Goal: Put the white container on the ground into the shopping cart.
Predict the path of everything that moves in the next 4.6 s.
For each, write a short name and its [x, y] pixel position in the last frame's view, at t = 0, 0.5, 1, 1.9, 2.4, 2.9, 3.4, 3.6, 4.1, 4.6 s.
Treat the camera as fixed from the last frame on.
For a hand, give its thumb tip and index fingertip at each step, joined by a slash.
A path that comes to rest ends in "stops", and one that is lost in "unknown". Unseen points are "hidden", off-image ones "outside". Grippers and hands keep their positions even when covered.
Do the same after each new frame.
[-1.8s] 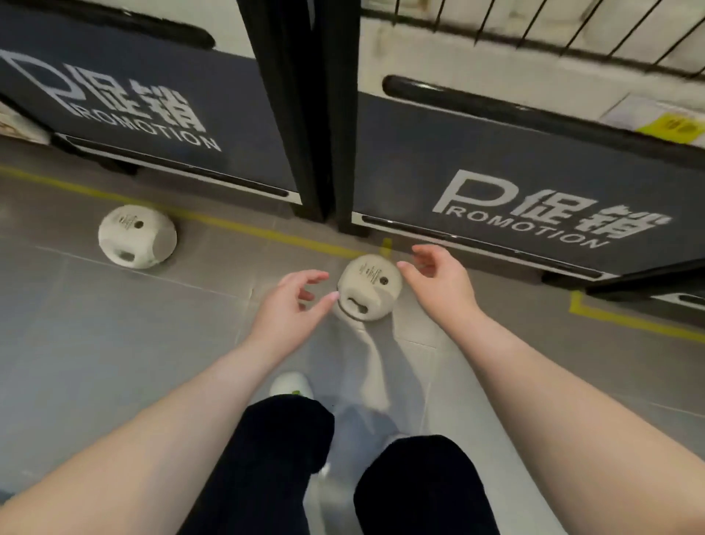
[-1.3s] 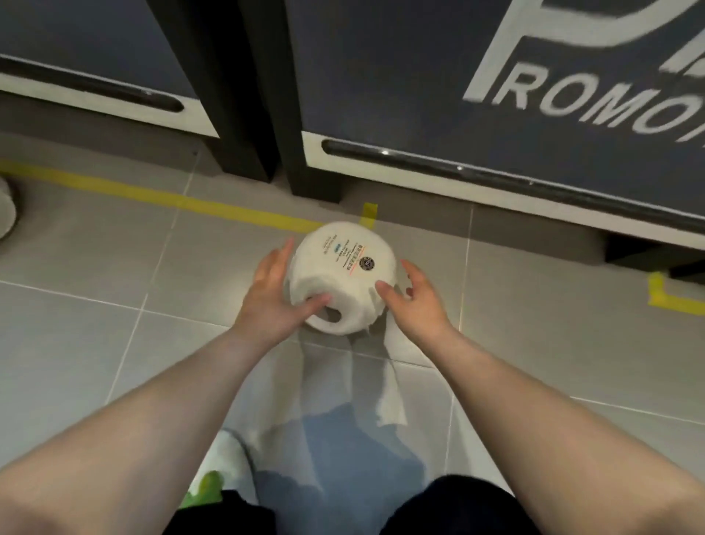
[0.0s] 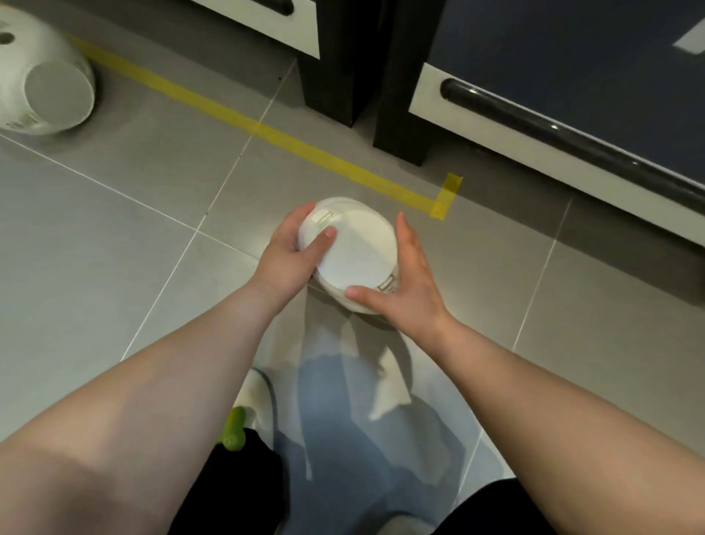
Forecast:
white detergent jug: [350, 254] [388, 225] hidden hidden hidden hidden hidden hidden hidden hidden
left hand: [335, 227]/[318, 204] [366, 178]/[349, 157] unknown
right hand: [345, 289]/[397, 212] [368, 263]/[422, 196] unknown

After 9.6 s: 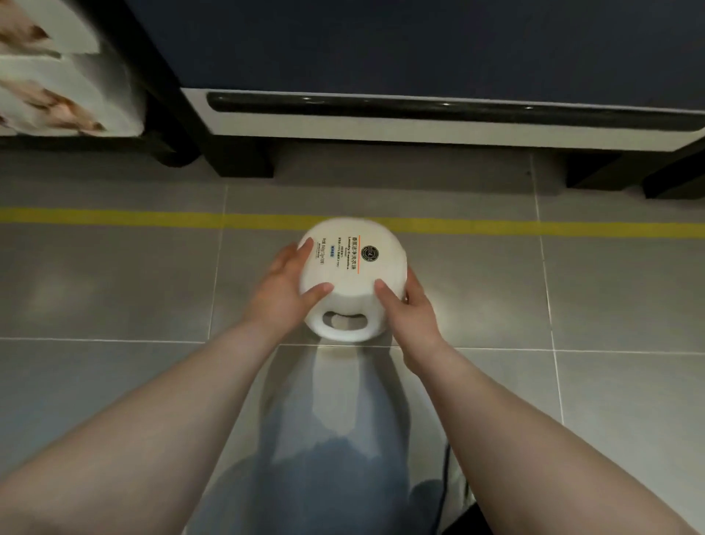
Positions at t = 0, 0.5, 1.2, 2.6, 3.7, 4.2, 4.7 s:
white detergent jug: [351, 278] [300, 281] [286, 304] hidden hidden hidden hidden
left hand: [327, 283]/[308, 237] [260, 293]/[246, 276] [254, 294]/[236, 267] unknown
right hand: [375, 282]/[391, 258] [292, 292]/[295, 245] [285, 318]/[319, 273] unknown

